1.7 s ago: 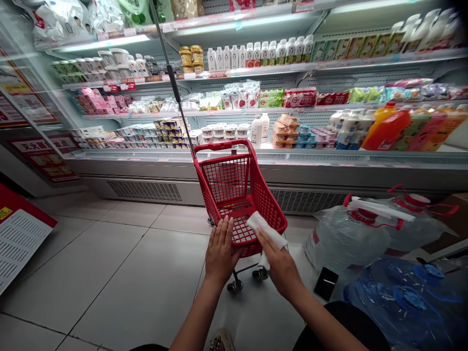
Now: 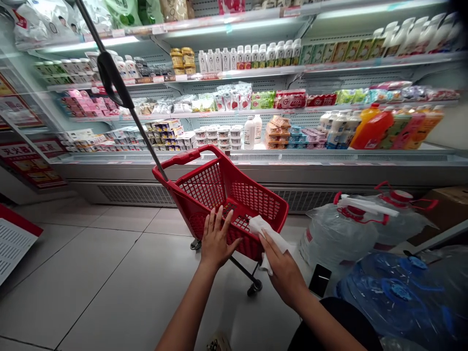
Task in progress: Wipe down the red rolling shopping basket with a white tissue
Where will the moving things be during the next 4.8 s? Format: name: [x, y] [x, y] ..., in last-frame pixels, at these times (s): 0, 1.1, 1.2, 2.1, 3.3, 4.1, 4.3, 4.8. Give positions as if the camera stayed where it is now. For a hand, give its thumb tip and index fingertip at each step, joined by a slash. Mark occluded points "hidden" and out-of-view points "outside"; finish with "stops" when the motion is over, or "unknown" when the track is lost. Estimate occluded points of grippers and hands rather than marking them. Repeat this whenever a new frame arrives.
red rolling shopping basket: [225, 205] [226, 205] [226, 205] [229, 208] [235, 210] [233, 210] stops
white tissue: [267, 234] [239, 218] [242, 218] [233, 216] [256, 217] [267, 215] [244, 215] [285, 214]
left hand: [239, 236]/[232, 211] [222, 237]/[226, 213] [218, 236]/[224, 212] [206, 231]/[209, 205] [212, 232]/[215, 209] [213, 234]/[219, 214] [214, 235]/[220, 213] [206, 232]/[212, 212]
right hand: [277, 265]/[262, 234] [245, 242]/[229, 217] [249, 242]/[234, 217] [242, 242]/[225, 218] [258, 235]/[250, 211] [270, 230]/[260, 209] [252, 233]/[235, 211] [294, 232]/[279, 209]

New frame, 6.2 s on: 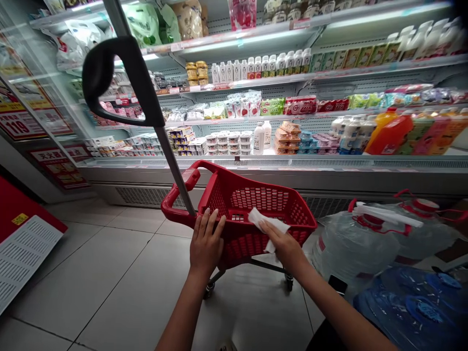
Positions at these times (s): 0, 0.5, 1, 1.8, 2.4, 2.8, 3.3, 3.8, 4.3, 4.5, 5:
red rolling shopping basket: [241, 213] [240, 206] [237, 203] [239, 203] [236, 201] [232, 201] [228, 204] [226, 203] [227, 201] [227, 199] [229, 198]
white tissue: [268, 223] [252, 223] [286, 224] [263, 227] [256, 235] [251, 240] [274, 227] [264, 233] [248, 241] [255, 236] [265, 226]
left hand: [216, 236]/[225, 217] [241, 238]/[240, 214] [228, 232]/[237, 209] [227, 214]/[221, 198] [240, 216]/[224, 201] [235, 223]/[224, 207] [228, 225]/[224, 211] [230, 237]/[235, 215] [223, 233]/[229, 212] [234, 236]/[234, 217] [231, 239]/[237, 219]
right hand: [285, 245]/[259, 221] [262, 241]/[244, 217] [299, 241]/[277, 217] [275, 246]/[253, 224] unknown

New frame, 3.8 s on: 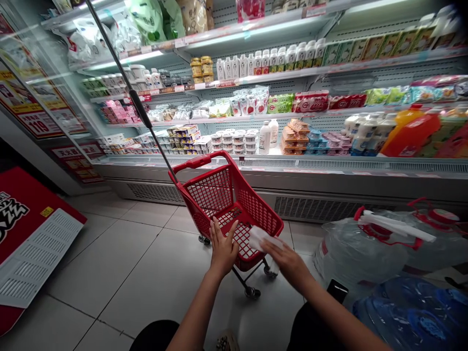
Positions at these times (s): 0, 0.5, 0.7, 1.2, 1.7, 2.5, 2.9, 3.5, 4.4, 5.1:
white tissue: [264, 240] [248, 246] [255, 243] [266, 232] [246, 253] [229, 261] [243, 217] [249, 214] [252, 211] [262, 206]
left hand: [231, 241]/[236, 220] [224, 236]/[231, 217] [235, 240]/[235, 222] [232, 243]/[238, 224] [233, 246]/[229, 228] [210, 250]/[211, 231] [223, 255]/[214, 233] [227, 258]/[223, 237] [228, 245]/[224, 226] [237, 243]/[234, 228]
right hand: [284, 256]/[260, 244] [263, 267]/[243, 251] [267, 257]/[247, 246] [282, 246]/[262, 233] [262, 263]/[240, 258] [243, 270]/[226, 271] [255, 230]/[236, 221] [258, 219]/[246, 216] [265, 226]/[249, 214] [277, 221]/[260, 208]

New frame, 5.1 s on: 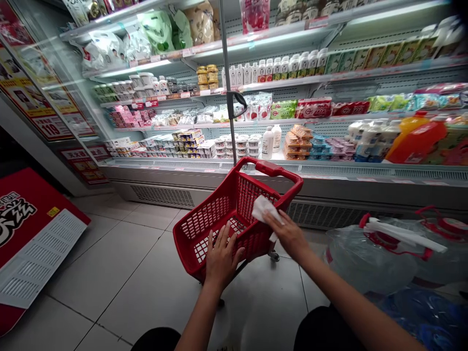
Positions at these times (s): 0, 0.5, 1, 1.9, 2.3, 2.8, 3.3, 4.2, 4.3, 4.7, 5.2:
white tissue: [265, 211] [282, 196] [282, 194] [252, 220] [277, 201] [260, 218] [253, 220] [261, 215] [267, 210] [242, 251] [262, 236]
left hand: [240, 248]/[237, 233] [241, 250]/[239, 232] [246, 254]/[241, 235] [241, 254]/[242, 234] [240, 255]/[242, 236] [237, 255]/[243, 234] [215, 264]/[233, 245] [234, 284]/[229, 246] [230, 286]/[225, 246] [237, 284]/[228, 245] [238, 281]/[229, 246]
right hand: [281, 226]/[263, 213] [291, 216]/[277, 200] [293, 213]/[276, 198] [268, 238]/[250, 224] [288, 219]/[270, 206] [275, 232]/[258, 222] [269, 238]/[252, 225] [277, 232]/[258, 221] [280, 225]/[262, 212] [259, 271]/[239, 261] [278, 250]/[255, 238]

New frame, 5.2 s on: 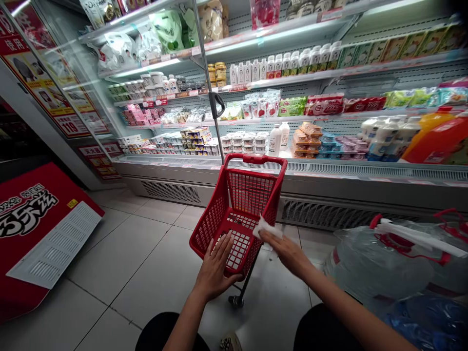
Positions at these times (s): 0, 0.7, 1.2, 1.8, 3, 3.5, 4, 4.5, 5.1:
red rolling shopping basket: [238, 214] [235, 210] [231, 209] [234, 210] [242, 210] [249, 205] [249, 205] [252, 205] [256, 210]
white tissue: [266, 231] [249, 227] [235, 258] [240, 254] [267, 229] [248, 239] [276, 239] [248, 242] [303, 240]
left hand: [242, 274]/[233, 239] [241, 268]/[233, 236] [238, 264]/[231, 236] [242, 263]/[234, 235] [227, 253]/[227, 229] [240, 253]/[238, 228] [232, 250]/[236, 228] [239, 256]/[240, 231] [257, 260]/[253, 232]
right hand: [282, 246]/[259, 233] [269, 237]/[250, 229] [252, 271]/[234, 264] [260, 264]/[239, 258] [288, 247]/[264, 230] [261, 261]/[243, 244] [300, 268]/[274, 245] [263, 264]/[243, 248] [322, 270]/[301, 242]

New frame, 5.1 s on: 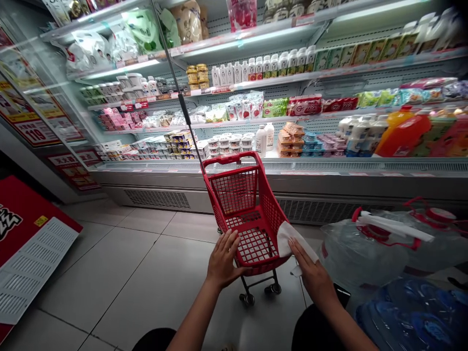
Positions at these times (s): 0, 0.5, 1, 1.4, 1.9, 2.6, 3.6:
red rolling shopping basket: [245, 214] [242, 217] [231, 220] [222, 221] [222, 219] [224, 219] [231, 221]
white tissue: [292, 241] [291, 240] [277, 243] [273, 248] [283, 237] [261, 226] [287, 221]
left hand: [249, 267]/[243, 237] [259, 269]/[253, 231] [251, 267]/[248, 235] [255, 262]/[248, 233] [242, 246]/[239, 222] [237, 243]/[236, 221] [237, 246]/[237, 224]
right hand: [312, 270]/[290, 243] [312, 269]/[289, 241] [304, 266]/[277, 245] [295, 280]/[271, 250] [302, 269]/[280, 241] [278, 250]/[263, 229] [294, 248]/[281, 220]

